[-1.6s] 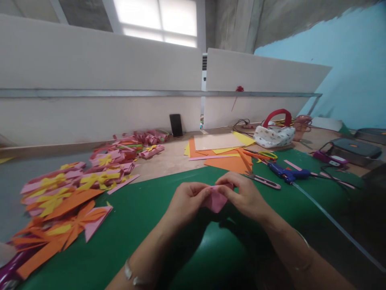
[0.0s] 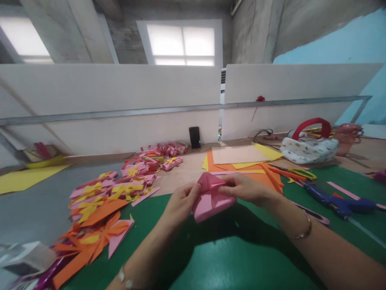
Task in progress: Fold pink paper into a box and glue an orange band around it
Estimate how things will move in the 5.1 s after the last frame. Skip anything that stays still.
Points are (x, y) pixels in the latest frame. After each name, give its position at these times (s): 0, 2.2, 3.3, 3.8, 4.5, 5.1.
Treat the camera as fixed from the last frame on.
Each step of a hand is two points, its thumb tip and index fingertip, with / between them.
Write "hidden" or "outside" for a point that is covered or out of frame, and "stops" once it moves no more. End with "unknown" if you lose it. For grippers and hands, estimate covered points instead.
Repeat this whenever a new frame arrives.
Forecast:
pink folded paper box: (213, 199) (217, 209) (216, 205) (215, 208) (210, 208) (209, 197)
left hand: (206, 184)/(210, 197) (201, 185)/(210, 186) (210, 192)/(213, 190) (210, 196)/(209, 206) (208, 194)/(205, 204) (205, 201)/(201, 184)
right hand: (219, 195)/(217, 199) (227, 197)/(213, 194) (213, 181)/(221, 190) (216, 187)/(219, 194) (215, 188)/(217, 200) (216, 187)/(217, 193)

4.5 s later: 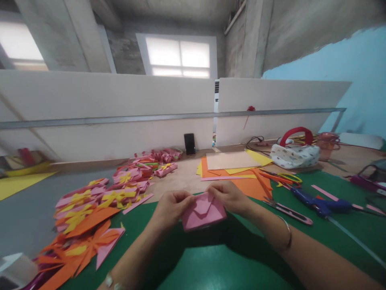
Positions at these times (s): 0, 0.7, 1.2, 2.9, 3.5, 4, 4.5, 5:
pink folded paper box: (203, 212) (203, 202) (204, 205) (213, 247) (211, 250) (212, 252) (213, 254) (214, 255)
blue hot glue gun: (317, 203) (317, 203) (317, 203) hidden (307, 193) (267, 240) (255, 237) (256, 235)
left hand: (201, 198)/(198, 208) (199, 205)/(195, 189) unknown
right hand: (208, 192)/(210, 204) (209, 192)/(211, 198) (209, 186)/(214, 198) unknown

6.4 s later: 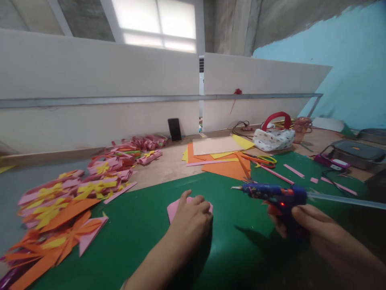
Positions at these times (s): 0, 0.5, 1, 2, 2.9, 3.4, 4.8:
pink folded paper box: (176, 212) (194, 221) (193, 222) (194, 222) (195, 223) (197, 222) (205, 216)
blue hot glue gun: (277, 198) (244, 199) (212, 200) (216, 196) (218, 207) (238, 194) (263, 186)
left hand: (210, 218)/(209, 224) (189, 201)/(198, 193) (188, 206)/(195, 204) (189, 208)/(196, 204) (192, 205)/(197, 206) (192, 201)/(196, 197) (191, 207)/(193, 205)
right hand: (287, 207)/(272, 210) (250, 207)/(246, 219) (228, 207)/(226, 215) (232, 199)/(234, 208) (234, 208)/(231, 215) (249, 198)/(252, 212) (238, 191)/(230, 187)

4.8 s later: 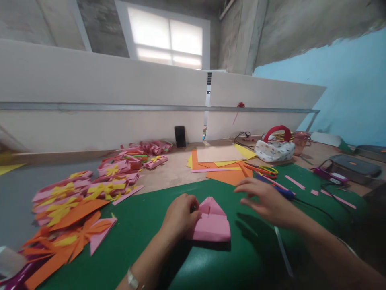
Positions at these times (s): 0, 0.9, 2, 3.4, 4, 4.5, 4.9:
pink folded paper box: (210, 222) (214, 206) (224, 221) (231, 245) (227, 232) (222, 242) (228, 221)
left hand: (197, 213)/(198, 210) (208, 202)/(208, 197) (222, 210)/(225, 217) (220, 215)/(219, 223) (214, 206)/(217, 214) (218, 209)/(218, 221) (219, 206)/(219, 215)
right hand: (244, 198)/(235, 194) (211, 200)/(210, 200) (220, 204)/(219, 207) (223, 205)/(216, 200) (259, 184)/(253, 179) (226, 217)/(224, 226) (237, 198)/(234, 210)

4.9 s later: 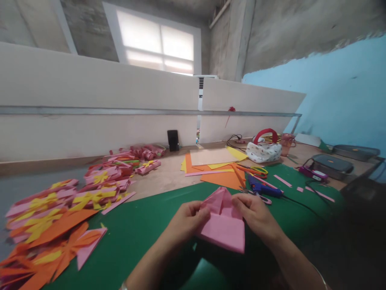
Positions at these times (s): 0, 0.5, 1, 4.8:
pink folded paper box: (222, 222) (217, 233) (207, 217) (174, 199)
blue hot glue gun: (262, 187) (262, 187) (260, 186) (250, 227)
left hand: (213, 207)/(214, 217) (216, 217)/(215, 221) (204, 206)/(203, 207) (201, 229)/(206, 229)
right hand: (230, 198)/(227, 210) (227, 213)/(225, 224) (281, 196)/(269, 185) (262, 258)/(252, 236)

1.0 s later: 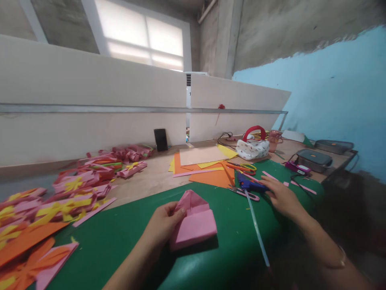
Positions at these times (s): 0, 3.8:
pink folded paper box: (194, 221) (158, 204)
blue hot glue gun: (249, 184) (235, 229)
left hand: (190, 209)/(190, 210) (187, 234)/(193, 233)
right hand: (268, 193)/(257, 182) (249, 260)/(240, 237)

